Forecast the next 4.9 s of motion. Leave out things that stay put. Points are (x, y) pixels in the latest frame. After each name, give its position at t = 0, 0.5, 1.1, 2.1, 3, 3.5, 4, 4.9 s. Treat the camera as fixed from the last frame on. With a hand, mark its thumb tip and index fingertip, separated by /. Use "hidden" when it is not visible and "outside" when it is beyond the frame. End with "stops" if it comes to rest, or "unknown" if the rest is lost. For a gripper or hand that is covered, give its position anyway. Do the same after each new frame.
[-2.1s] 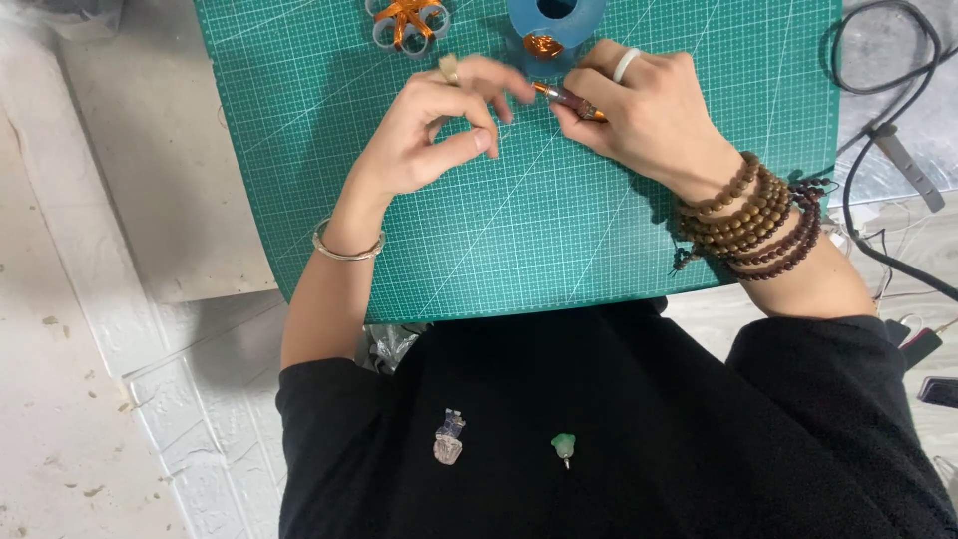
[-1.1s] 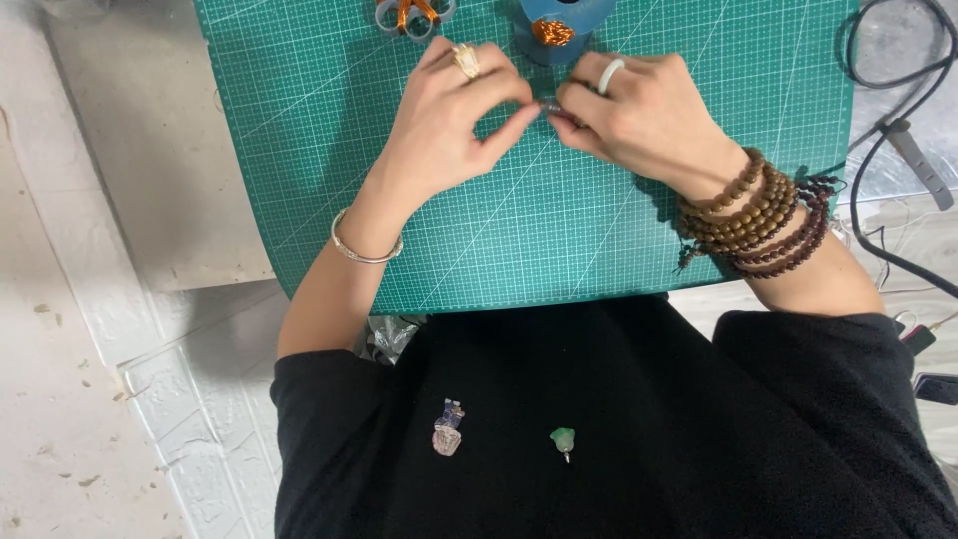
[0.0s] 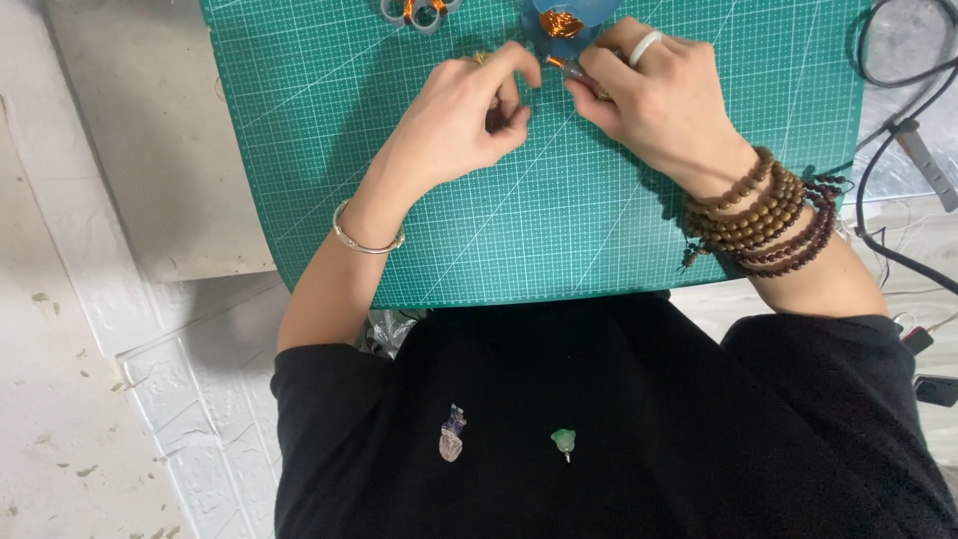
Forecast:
left hand: (528, 111)/(533, 89) (550, 128)/(571, 107) (527, 95)/(553, 112) (536, 95)/(554, 95) (544, 123)/(549, 112) (531, 100)/(529, 114) (510, 53)/outside (509, 63)/(535, 50)

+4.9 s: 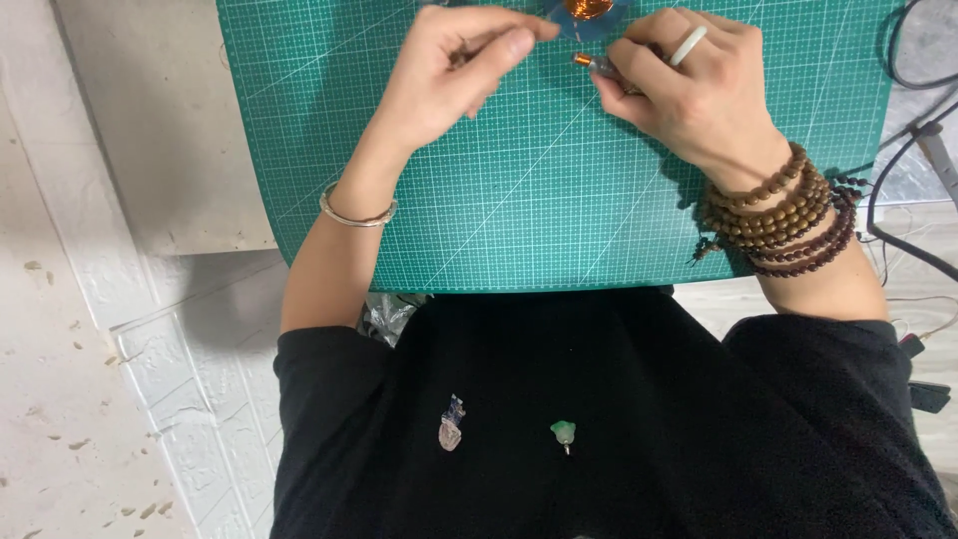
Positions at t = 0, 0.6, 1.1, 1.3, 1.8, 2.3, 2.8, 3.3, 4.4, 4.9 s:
pen-shaped winding tool with brown handle: (611, 72) (611, 70) (595, 91) (597, 93) (601, 101) (607, 98) (603, 82) (607, 70) (608, 81) (600, 82)
thin coiled copper wire: (582, 60) (584, 57) (567, 84) (568, 84) (570, 92) (572, 82) (575, 73) (581, 58) (577, 69) (569, 70)
left hand: (530, 41)/(557, 29) (553, 119)/(572, 118) (519, 44)/(556, 38) (530, 88)/(533, 122) (552, 97)/(591, 54) (554, 120)/(585, 100) (558, 108)/(548, 113) (547, 110)/(541, 117) (546, 75)/(561, 48) (556, 68)/(554, 76)
right hand: (588, 60)/(625, 59) (583, 68)/(618, 60) (573, 89)/(603, 82) (575, 93)/(603, 81) (575, 110)/(594, 87) (578, 95)/(601, 80) (581, 76)/(614, 70) (587, 63)/(619, 65) (585, 82)/(608, 70) (582, 76)/(611, 75)

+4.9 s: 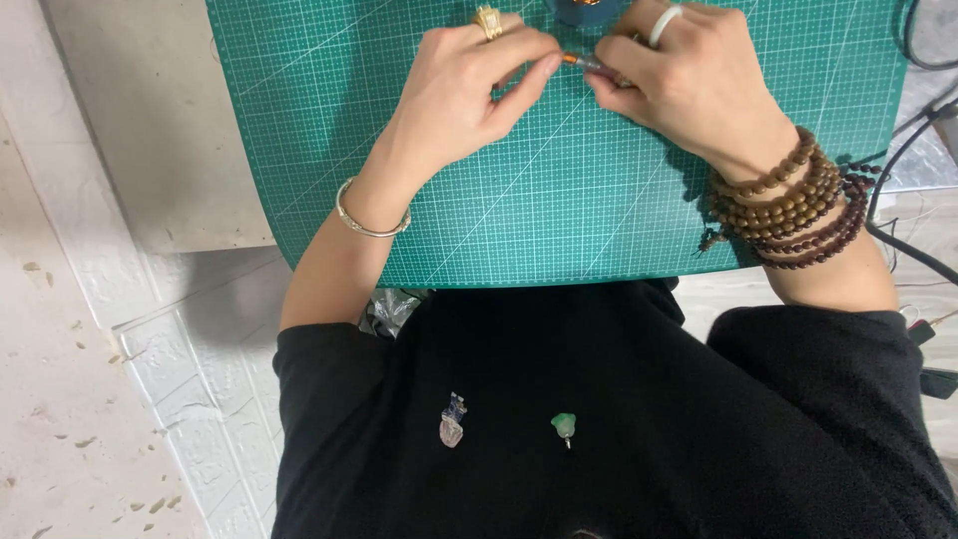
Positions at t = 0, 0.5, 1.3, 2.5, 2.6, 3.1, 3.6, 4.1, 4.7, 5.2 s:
pen-shaped winding tool with brown handle: (602, 69) (607, 52) (577, 89) (600, 53) (589, 66) (594, 55) (608, 45) (605, 61) (608, 82) (613, 81)
thin coiled copper wire: (569, 57) (577, 39) (553, 86) (576, 44) (567, 60) (574, 49) (584, 36) (581, 52) (576, 75) (583, 68)
left hand: (555, 55)/(553, 64) (549, 83)/(533, 105) (520, 32)/(507, 65) (552, 98)/(527, 126) (548, 72)/(541, 95) (545, 103)/(529, 133) (532, 103)/(507, 131) (522, 114)/(491, 136) (506, 77)/(493, 93) (563, 68)/(578, 21)
right hand: (583, 63)/(613, 61) (585, 53)/(619, 48) (570, 84)/(570, 62) (590, 59)/(595, 27) (581, 72)/(584, 43) (589, 52)/(595, 34) (595, 52)/(601, 27) (591, 73)/(595, 47) (589, 98)/(581, 66) (590, 92)/(585, 62)

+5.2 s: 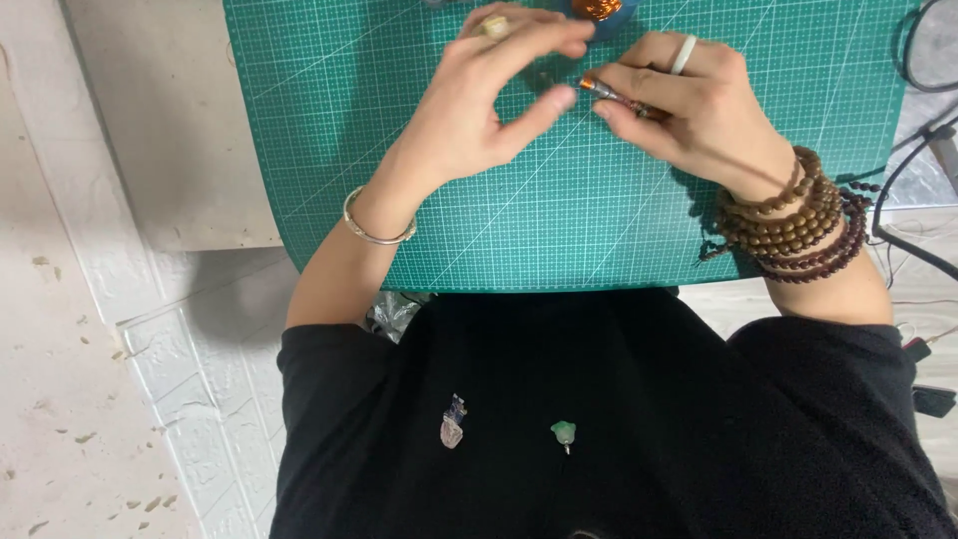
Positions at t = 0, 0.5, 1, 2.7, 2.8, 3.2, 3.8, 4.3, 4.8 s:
pen-shaped winding tool with brown handle: (615, 96) (626, 69) (619, 71) (627, 74) (624, 84) (629, 96) (626, 83) (615, 97) (625, 82)
thin coiled copper wire: (587, 82) (599, 52) (595, 57) (599, 61) (595, 71) (597, 83) (596, 70) (585, 87) (595, 70)
left hand: (567, 82)/(583, 38) (566, 64)/(566, 65) (552, 58)/(544, 76) unknown
right hand: (593, 106)/(588, 77) (606, 74)/(609, 52) (598, 85)/(602, 59) (608, 80)/(614, 57) (604, 91)/(606, 67) (599, 101)/(604, 80) (600, 94)/(602, 69) (590, 104)/(600, 86) (599, 89)/(605, 70)

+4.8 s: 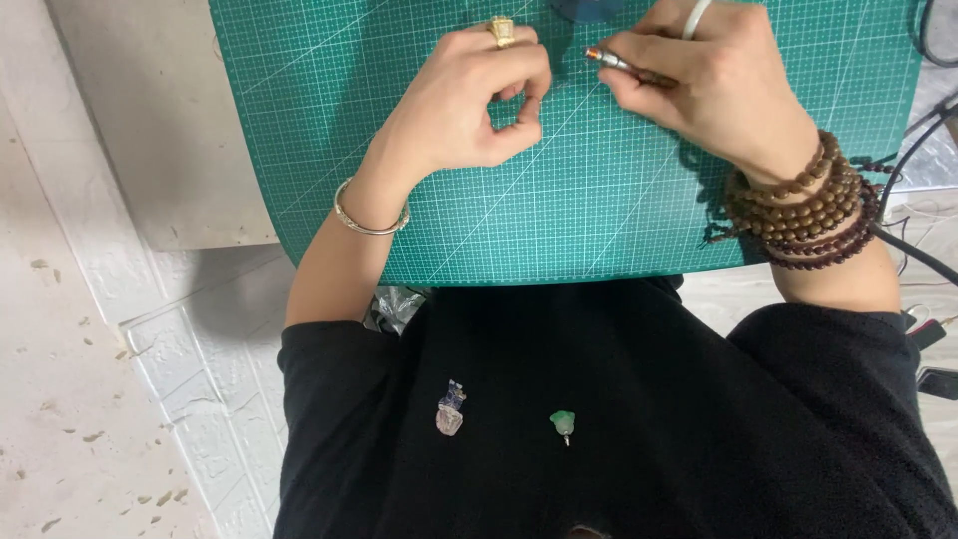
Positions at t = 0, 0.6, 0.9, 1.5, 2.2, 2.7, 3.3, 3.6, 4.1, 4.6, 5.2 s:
pen-shaped winding tool with brown handle: (623, 64) (617, 77) (607, 105) (610, 95) (602, 102) (608, 84) (610, 72) (602, 96) (609, 84) (623, 74) (613, 84)
thin coiled copper wire: (591, 52) (585, 69) (571, 101) (576, 86) (570, 95) (578, 74) (582, 62) (571, 90) (579, 75) (592, 61) (581, 70)
left hand: (530, 100)/(524, 106) (534, 97)/(529, 110) (510, 39)/(508, 48) (579, 66)/(585, 65) (562, 48)/(568, 52) (575, 78)/(565, 81) (566, 78)/(564, 83) (549, 42)/(547, 51) (584, 78)/(596, 44) (584, 81)/(571, 77) (581, 65)/(566, 65)
right hand: (596, 73)/(602, 52) (590, 82)/(603, 73) (584, 119)/(583, 94) (590, 106)/(594, 83) (583, 114)/(586, 92) (586, 93)/(599, 73) (590, 77)/(605, 59) (583, 109)/(591, 85) (591, 99)/(598, 72) (594, 89)/(592, 34) (577, 91)/(591, 43)

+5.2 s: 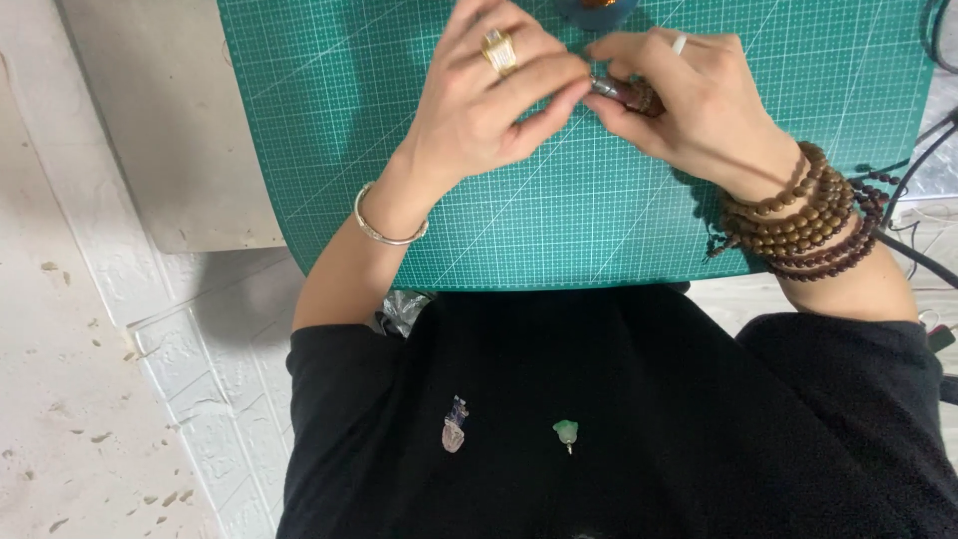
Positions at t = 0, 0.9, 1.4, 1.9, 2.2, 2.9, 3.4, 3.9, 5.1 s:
pen-shaped winding tool with brown handle: (621, 93) (615, 91) (609, 99) hidden hidden hidden (605, 87) hidden (646, 37)
left hand: (589, 75)/(575, 75) (570, 84)/(562, 97) (568, 56)/(563, 72) (570, 59)/(561, 77) (563, 51)/(556, 65) (544, 77)/(527, 93) (566, 84)/(564, 94) (555, 29)/(550, 44) (561, 105)/(546, 121)
right hand: (585, 99)/(599, 52) (583, 96)/(614, 65) (579, 103)/(608, 91) (585, 84)/(570, 84) (591, 78)/(578, 91) (601, 69)/(591, 69) (585, 80)/(598, 65) (597, 71)/(572, 76) (630, 41)/(621, 21)

